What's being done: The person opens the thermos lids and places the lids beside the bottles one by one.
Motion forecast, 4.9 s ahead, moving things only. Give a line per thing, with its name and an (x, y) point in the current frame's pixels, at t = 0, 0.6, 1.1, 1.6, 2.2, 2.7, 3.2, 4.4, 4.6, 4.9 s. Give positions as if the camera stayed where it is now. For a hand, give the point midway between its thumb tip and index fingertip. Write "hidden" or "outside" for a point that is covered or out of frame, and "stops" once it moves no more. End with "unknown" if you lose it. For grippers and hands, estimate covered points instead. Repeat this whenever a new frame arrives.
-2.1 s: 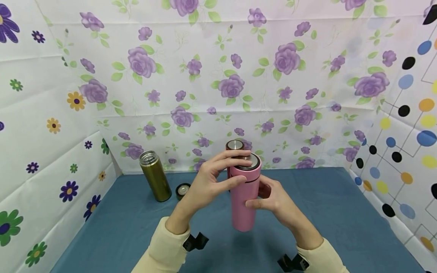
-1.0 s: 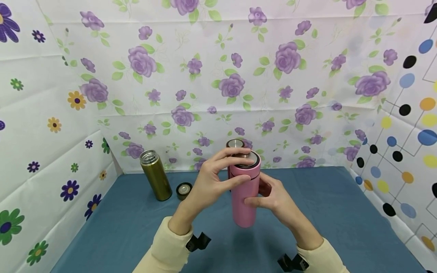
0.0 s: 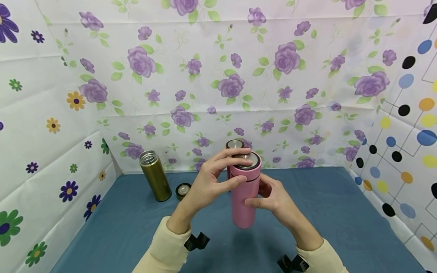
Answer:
pink thermos bottle: (244, 202) (244, 203) (245, 201) (244, 202) (244, 202) (244, 201) (245, 199) (249, 191) (252, 189) (254, 187)
pink thermos lid: (247, 165) (247, 166) (245, 166) (246, 166) (244, 166) (243, 165) (243, 162) (230, 153) (226, 153) (223, 154)
left hand: (245, 170) (244, 171) (245, 172) (245, 171) (246, 170) (248, 172) (248, 166) (231, 153) (227, 154) (223, 154)
right hand: (241, 183) (241, 186) (241, 184) (241, 184) (240, 186) (240, 185) (240, 185) (244, 181) (247, 180) (250, 179)

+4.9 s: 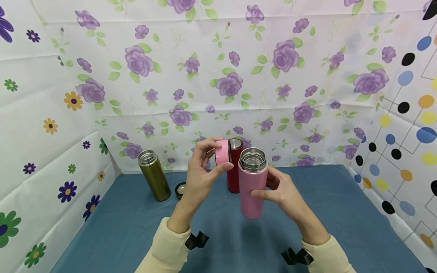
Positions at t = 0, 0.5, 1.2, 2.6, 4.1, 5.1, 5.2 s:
pink thermos bottle: (253, 186) (255, 184) (261, 180) (279, 170) (302, 165) (312, 171) (312, 172)
pink thermos lid: (222, 153) (226, 157) (232, 160) (251, 162) (272, 166) (286, 181) (287, 182)
left hand: (222, 154) (229, 155) (228, 160) (247, 165) (270, 166) (286, 177) (287, 179)
right hand: (249, 178) (251, 176) (257, 173) (277, 163) (306, 152) (315, 159) (315, 160)

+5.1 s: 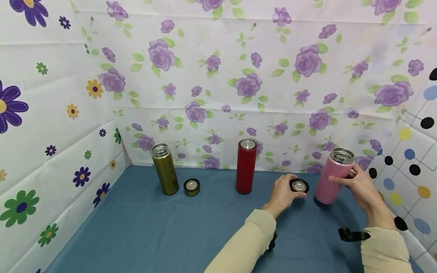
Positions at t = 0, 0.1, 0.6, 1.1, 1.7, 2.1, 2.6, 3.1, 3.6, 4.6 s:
pink thermos lid: (298, 187) (298, 188) (297, 192) (299, 194) (299, 196) (299, 200) stops
left hand: (297, 183) (298, 185) (296, 188) (297, 191) (296, 187) (292, 178) (288, 171) (271, 162) (245, 156) (235, 156)
right hand: (328, 167) (328, 168) (327, 172) (327, 172) (340, 157) (342, 149) (324, 147) (301, 149) (281, 153) (263, 155)

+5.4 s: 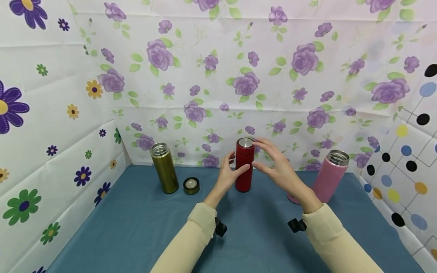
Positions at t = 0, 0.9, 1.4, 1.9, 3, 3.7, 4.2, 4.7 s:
red thermos bottle: (244, 170) (244, 171) (244, 170) (244, 170) (243, 178) (245, 190) (247, 192) (248, 195)
red thermos lid: (245, 146) (245, 146) (245, 146) (245, 146) (245, 151) (249, 160) (251, 161) (252, 164)
left hand: (238, 156) (241, 157) (243, 158) (244, 158) (242, 163) (245, 172) (247, 175) (247, 179)

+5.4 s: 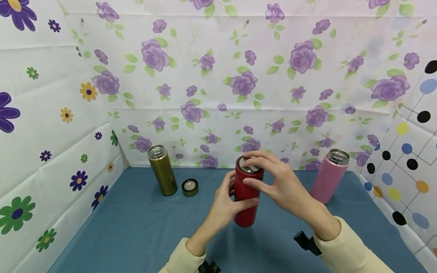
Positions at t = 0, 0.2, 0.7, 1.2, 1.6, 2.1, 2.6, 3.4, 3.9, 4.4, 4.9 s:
right hand: (241, 174) (241, 174) (244, 177) (247, 178) (240, 176) (245, 177) (249, 178) (244, 176) (248, 177) (241, 176) (243, 176)

